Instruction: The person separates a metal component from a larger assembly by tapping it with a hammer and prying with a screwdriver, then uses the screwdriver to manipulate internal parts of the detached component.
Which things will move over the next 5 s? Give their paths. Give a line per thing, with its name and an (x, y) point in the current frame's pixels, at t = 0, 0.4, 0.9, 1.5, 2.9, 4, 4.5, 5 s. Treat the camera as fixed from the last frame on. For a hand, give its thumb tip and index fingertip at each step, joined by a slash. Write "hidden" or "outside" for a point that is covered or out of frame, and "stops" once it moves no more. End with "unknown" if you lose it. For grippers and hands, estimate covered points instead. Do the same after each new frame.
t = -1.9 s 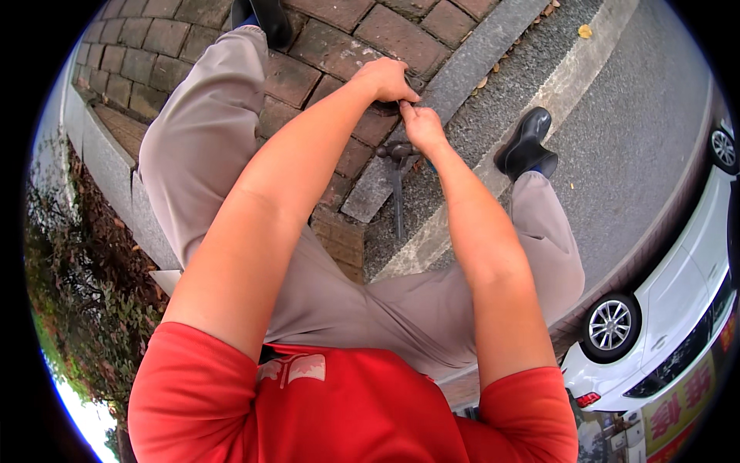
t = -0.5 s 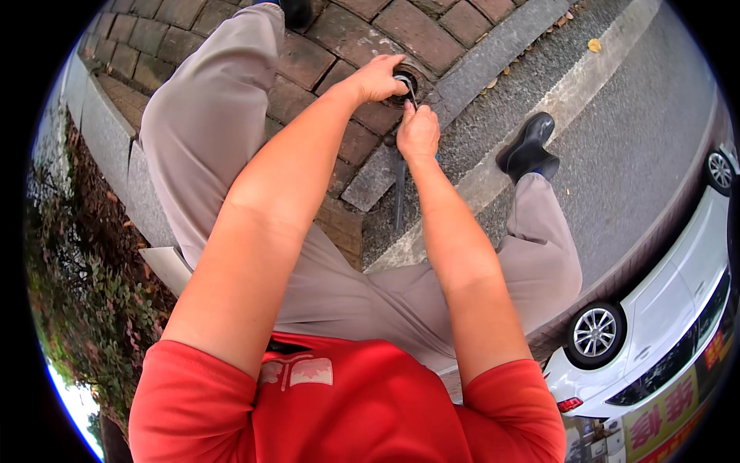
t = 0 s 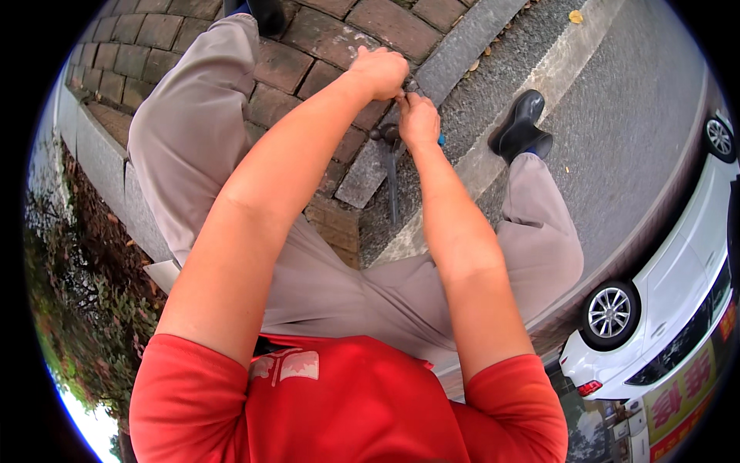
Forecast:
blue-handled screwdriver: (423, 120) (427, 104) (395, 100) (406, 118) (396, 104) (398, 98) (402, 98) (415, 100)
left hand: (393, 95)/(391, 82) (388, 81)/(384, 71) (381, 94)/(383, 87) (384, 94)/(388, 87) (390, 41)/(379, 45) (271, 67)/(306, 137) (306, 26)/(322, 21) (311, 20)/(325, 11)
right hand: (398, 97)/(406, 102) (410, 89)/(419, 94) (388, 98)/(389, 98) (383, 99)/(389, 103) (387, 106)/(396, 113) (394, 99)/(401, 103) (400, 101)/(405, 103) (397, 97)/(404, 97)

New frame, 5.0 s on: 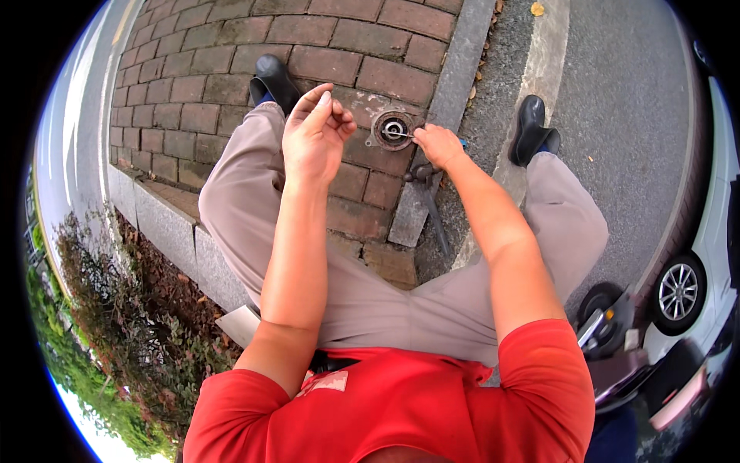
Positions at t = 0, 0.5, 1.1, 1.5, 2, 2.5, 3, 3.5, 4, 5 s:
left hand: (324, 97)/(331, 88) (386, 124)/(376, 118) (410, 134)/(410, 122) (416, 131)/(413, 125) (415, 130)/(411, 123) (417, 125)/(411, 118) (417, 128)/(412, 122) (418, 117)/(410, 114) (403, 99)/(399, 98) (410, 127)/(401, 124)

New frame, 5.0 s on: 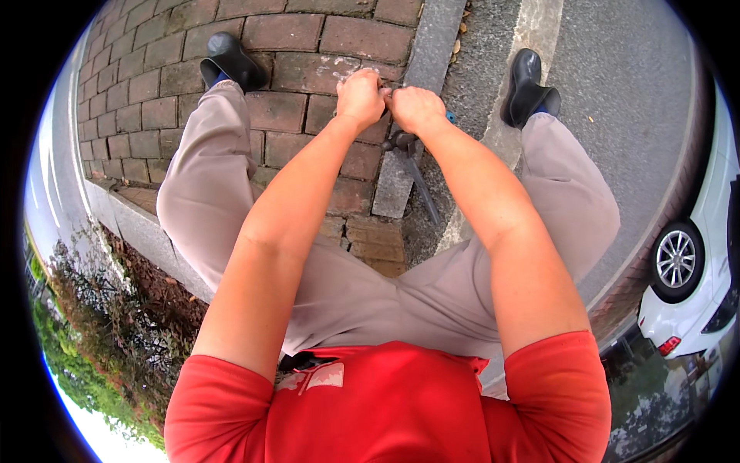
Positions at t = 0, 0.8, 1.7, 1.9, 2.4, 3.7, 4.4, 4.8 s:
blue-handled screwdriver: (422, 106) (417, 97) (433, 96) (425, 89) (425, 88) (429, 104) (406, 107) (418, 132)
left hand: (386, 90)/(375, 88) (383, 82)/(372, 78) (384, 81)/(376, 77) (386, 82)/(374, 78) (389, 74)/(380, 70) (346, 164)/(360, 130) (316, 49)/(307, 12) (315, 56)/(304, 15)
right hand: (387, 99)/(401, 107) (411, 100)/(420, 100) (404, 95)/(422, 95) (382, 95)/(403, 93) (401, 95)/(399, 94) (412, 95)/(420, 102) (392, 112)/(390, 105) (419, 129)/(399, 117)

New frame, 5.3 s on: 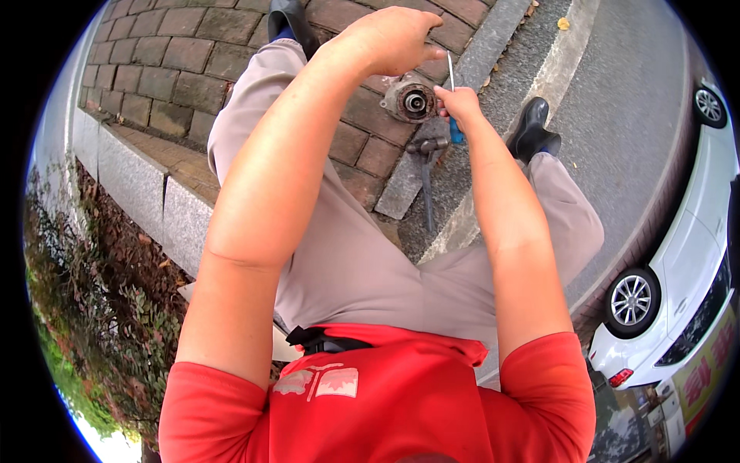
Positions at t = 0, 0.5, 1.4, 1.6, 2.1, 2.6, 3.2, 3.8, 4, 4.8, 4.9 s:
blue-handled screwdriver: (454, 104) (437, 98) (446, 102) (439, 91) (430, 88) (437, 94) (421, 95) (416, 93) (405, 96) (418, 102) (429, 96)
thin dark wire ring: hidden hidden hidden hidden hidden hidden (428, 124) (425, 124) (423, 120) (415, 100) (414, 98)
right hand: (431, 91)/(437, 102) (437, 105)/(434, 98) (427, 102)/(434, 100) (426, 97)/(433, 94) (422, 99)/(427, 95) (425, 101)/(423, 95) (411, 107)/(413, 103) (404, 104)/(408, 99) (405, 106)/(406, 101) (399, 104)/(403, 103) (411, 90)/(411, 89)

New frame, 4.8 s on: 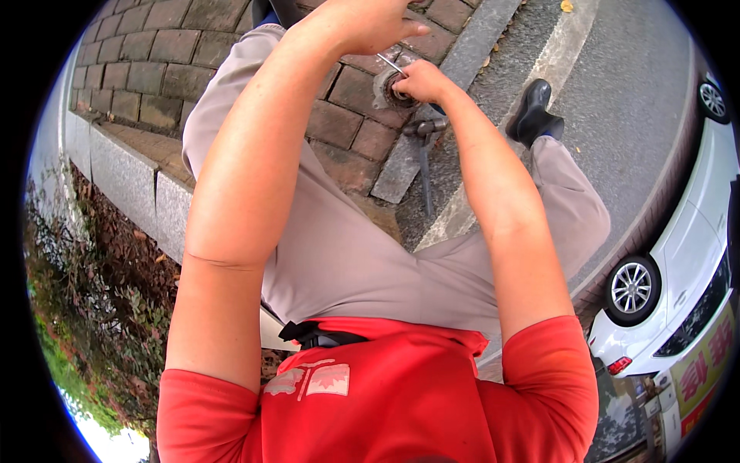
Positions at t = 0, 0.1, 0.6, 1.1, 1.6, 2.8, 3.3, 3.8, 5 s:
blue-handled screwdriver: (414, 82) (426, 75) (418, 106) (469, 78) (431, 147) (431, 89) (420, 76) (438, 86) (428, 84)
thin dark wire ring: (409, 80) (408, 78) (424, 75) (441, 72) (443, 86) stops
right hand: (394, 85)/(398, 83) (406, 70)/(407, 69) (398, 105)/(419, 105) (451, 59)/(451, 64) (431, 119)/(427, 131) (437, 95)/(437, 88) (430, 79)/(429, 73) (452, 96)/(444, 87) (439, 92)/(439, 88)

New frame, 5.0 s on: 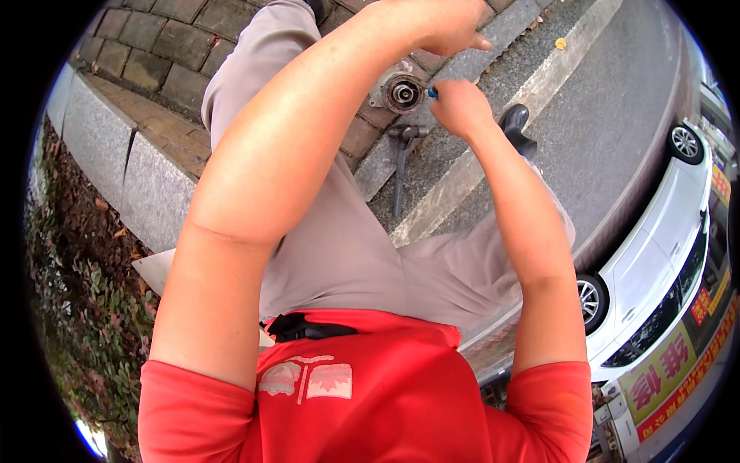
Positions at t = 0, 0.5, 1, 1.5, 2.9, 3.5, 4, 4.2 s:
blue-handled screwdriver: (432, 93) (436, 96) (438, 100) (438, 93) (424, 93) (458, 81) (444, 149) (434, 130)
right hand: (441, 102)/(441, 98) (452, 108)/(444, 104) (444, 110)/(443, 103) (445, 102)/(444, 96) (438, 107)/(438, 103) (459, 90)/(460, 82) (442, 154)/(443, 143) (437, 136)/(436, 126)

